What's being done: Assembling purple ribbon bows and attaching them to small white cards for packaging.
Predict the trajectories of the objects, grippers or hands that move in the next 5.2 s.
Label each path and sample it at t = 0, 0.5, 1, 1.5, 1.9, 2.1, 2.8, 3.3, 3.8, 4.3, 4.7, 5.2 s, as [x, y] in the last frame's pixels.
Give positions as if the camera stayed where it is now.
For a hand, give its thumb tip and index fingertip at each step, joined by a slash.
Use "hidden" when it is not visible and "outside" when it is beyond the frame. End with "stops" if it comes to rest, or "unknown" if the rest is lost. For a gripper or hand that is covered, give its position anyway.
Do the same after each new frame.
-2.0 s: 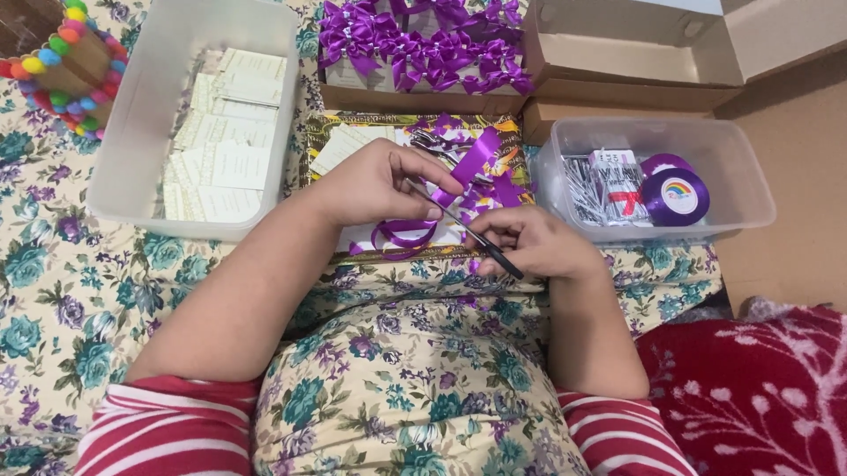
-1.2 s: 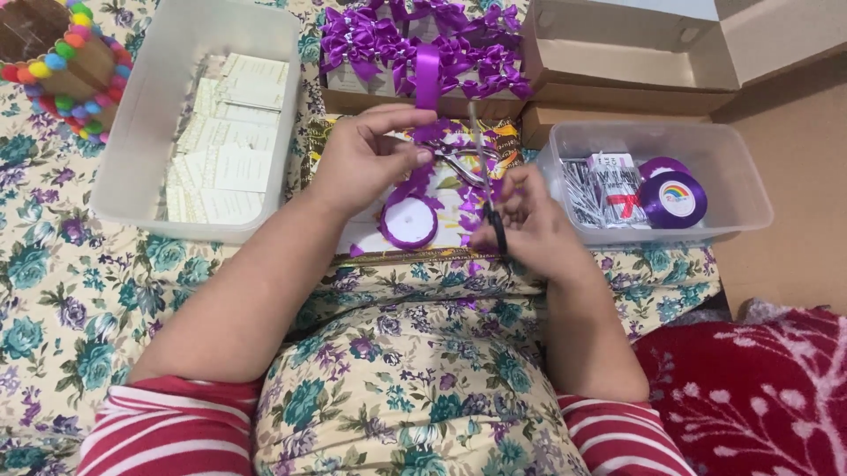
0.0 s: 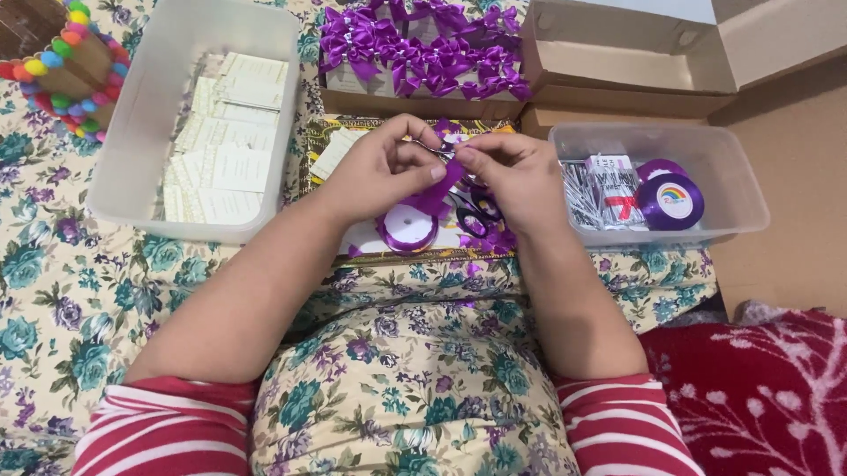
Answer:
purple ribbon piece: [442, 180] [439, 173] [446, 173] [441, 176] [431, 154] [432, 160] [416, 168] [427, 168] stops
left hand: [441, 175]/[435, 146] [434, 168]/[437, 146] [433, 175]/[436, 164] [438, 164]/[436, 155] [416, 138]/[421, 136] [423, 142]/[420, 129] [431, 181]/[441, 130] [423, 175]/[437, 169] [429, 188]/[438, 171] [427, 183]/[432, 173] stops
right hand: [458, 156]/[466, 146] [450, 160]/[461, 140] [453, 161]/[467, 142] [439, 177]/[455, 144] [445, 175]/[454, 137] [445, 181]/[454, 141] [448, 193]/[448, 143] [459, 180]/[464, 142] [458, 182]/[464, 154] [461, 176]/[456, 163] [455, 182]/[453, 177] [472, 157]/[457, 164]

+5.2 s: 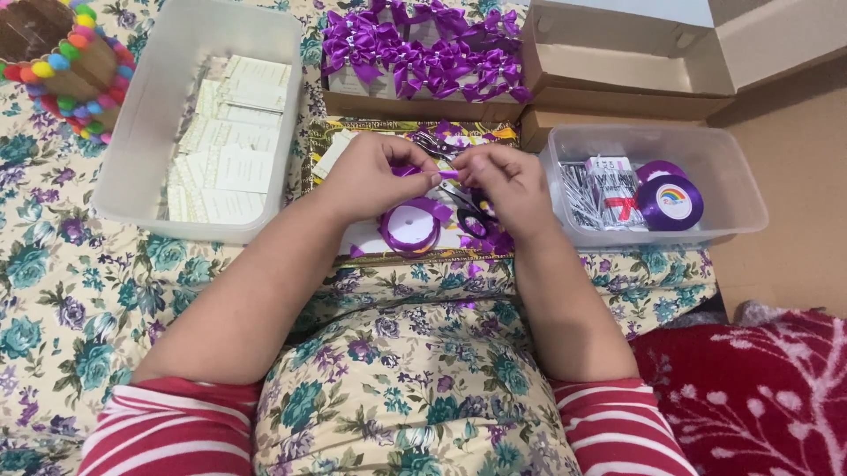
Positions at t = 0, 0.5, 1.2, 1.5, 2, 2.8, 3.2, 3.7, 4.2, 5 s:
black-handled scissors: [466, 209] [466, 209] [471, 204] [477, 186] [478, 220] [472, 219] stops
purple ribbon piece: [429, 172] [418, 171] [411, 165] [408, 162] [407, 163] [409, 172] [409, 172] [407, 168] [405, 166] [409, 173]
right hand: [472, 158]/[457, 165] [456, 172]/[454, 175] [487, 221]/[481, 192] [490, 217]/[487, 180] [465, 250]/[476, 201] [470, 260]/[469, 212] [471, 262]/[469, 219] [472, 259]/[471, 218] [462, 258]/[468, 213] [458, 258]/[462, 213]

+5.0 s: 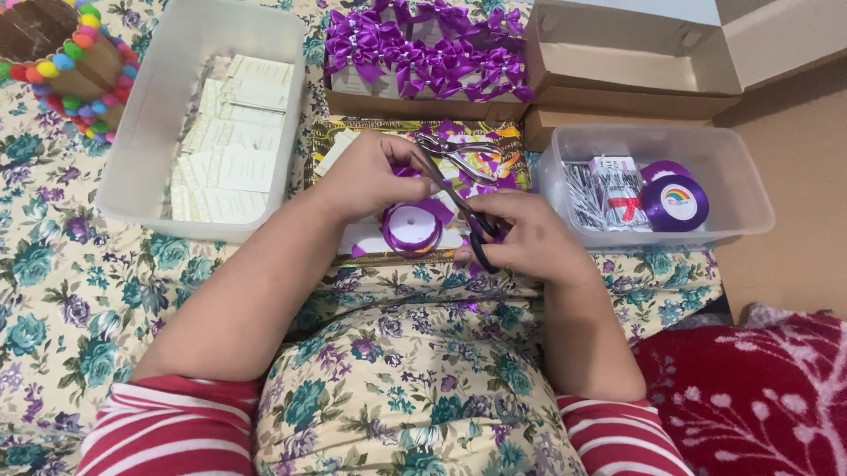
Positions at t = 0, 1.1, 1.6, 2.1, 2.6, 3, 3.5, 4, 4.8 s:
purple ribbon piece: [409, 172] [428, 165] [432, 184] [447, 167] [447, 183] [449, 178] [444, 182] [449, 182] [440, 171]
left hand: [427, 193]/[429, 188] [412, 165]/[440, 154] [436, 189]/[436, 178] [433, 170]/[432, 172] [439, 178]/[441, 180] [428, 191]/[437, 189] [432, 180]/[436, 167] [433, 194]/[436, 180] [436, 185]/[430, 164]
right hand: [458, 257]/[462, 213] [476, 227]/[472, 210] [462, 179]/[455, 152] [468, 172]/[463, 165] [458, 186]/[447, 175] [466, 186]/[466, 176] [452, 207]/[454, 191] [452, 184]/[460, 170] [443, 181]/[453, 161]

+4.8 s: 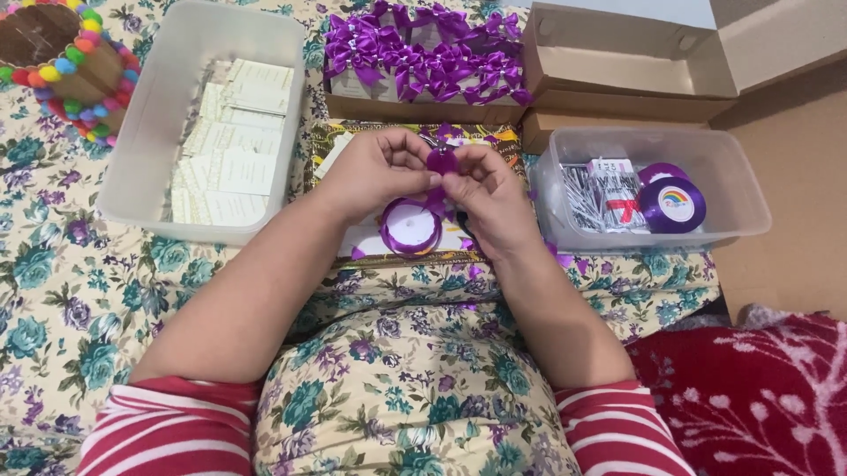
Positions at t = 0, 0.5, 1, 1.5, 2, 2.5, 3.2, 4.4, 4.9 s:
purple ribbon piece: [441, 169] [436, 182] [433, 181] [436, 184] [436, 188] [441, 186] [439, 186] [440, 190] [435, 183]
right hand: [444, 179]/[454, 160] [449, 188]/[456, 148] [443, 187]/[448, 152] [442, 186]/[452, 141] [439, 192]/[440, 169] [443, 191]/[447, 163] [439, 191]/[444, 158] [446, 192]/[448, 177] [498, 163]/[504, 141]

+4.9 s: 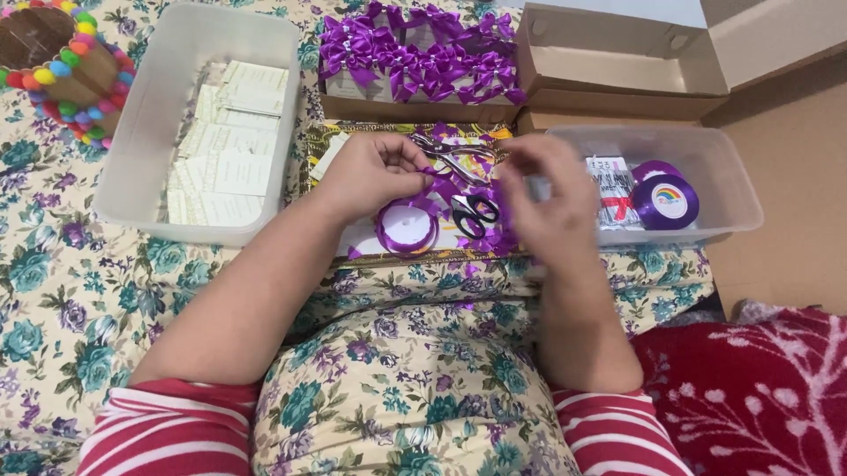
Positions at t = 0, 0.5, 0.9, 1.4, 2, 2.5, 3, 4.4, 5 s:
silver twist tie: hidden hidden hidden [595, 171] [612, 167] [619, 151] [468, 151] [437, 146] [436, 177]
right hand: [496, 164]/[502, 141] [578, 201]/[579, 197] [593, 181]/[597, 179] [613, 181]/[608, 166] [635, 178]/[620, 153] [642, 162]/[627, 138] [491, 171]/[494, 161] [433, 201]/[459, 152] [444, 183]/[440, 152]

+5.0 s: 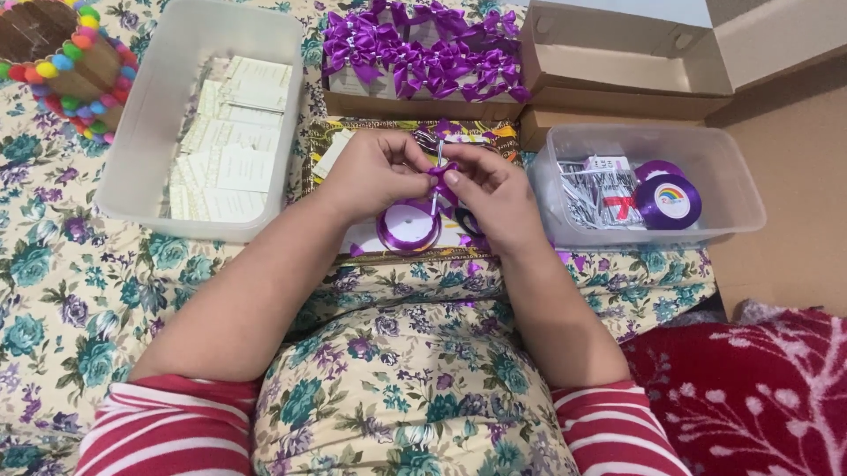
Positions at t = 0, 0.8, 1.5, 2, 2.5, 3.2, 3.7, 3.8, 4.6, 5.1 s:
silver twist tie: [438, 176] [441, 189] [435, 189] [438, 193] [440, 189] [439, 191] [440, 189] [440, 194] [436, 176] [437, 178]
right hand: [446, 182]/[442, 152] [444, 188]/[437, 174] [437, 188]/[440, 167] [447, 174]/[443, 165] [455, 177]/[441, 173] [447, 187]/[444, 174] [456, 187]/[444, 181] [455, 185]/[443, 180] [435, 200]/[451, 145] [437, 209]/[450, 150]

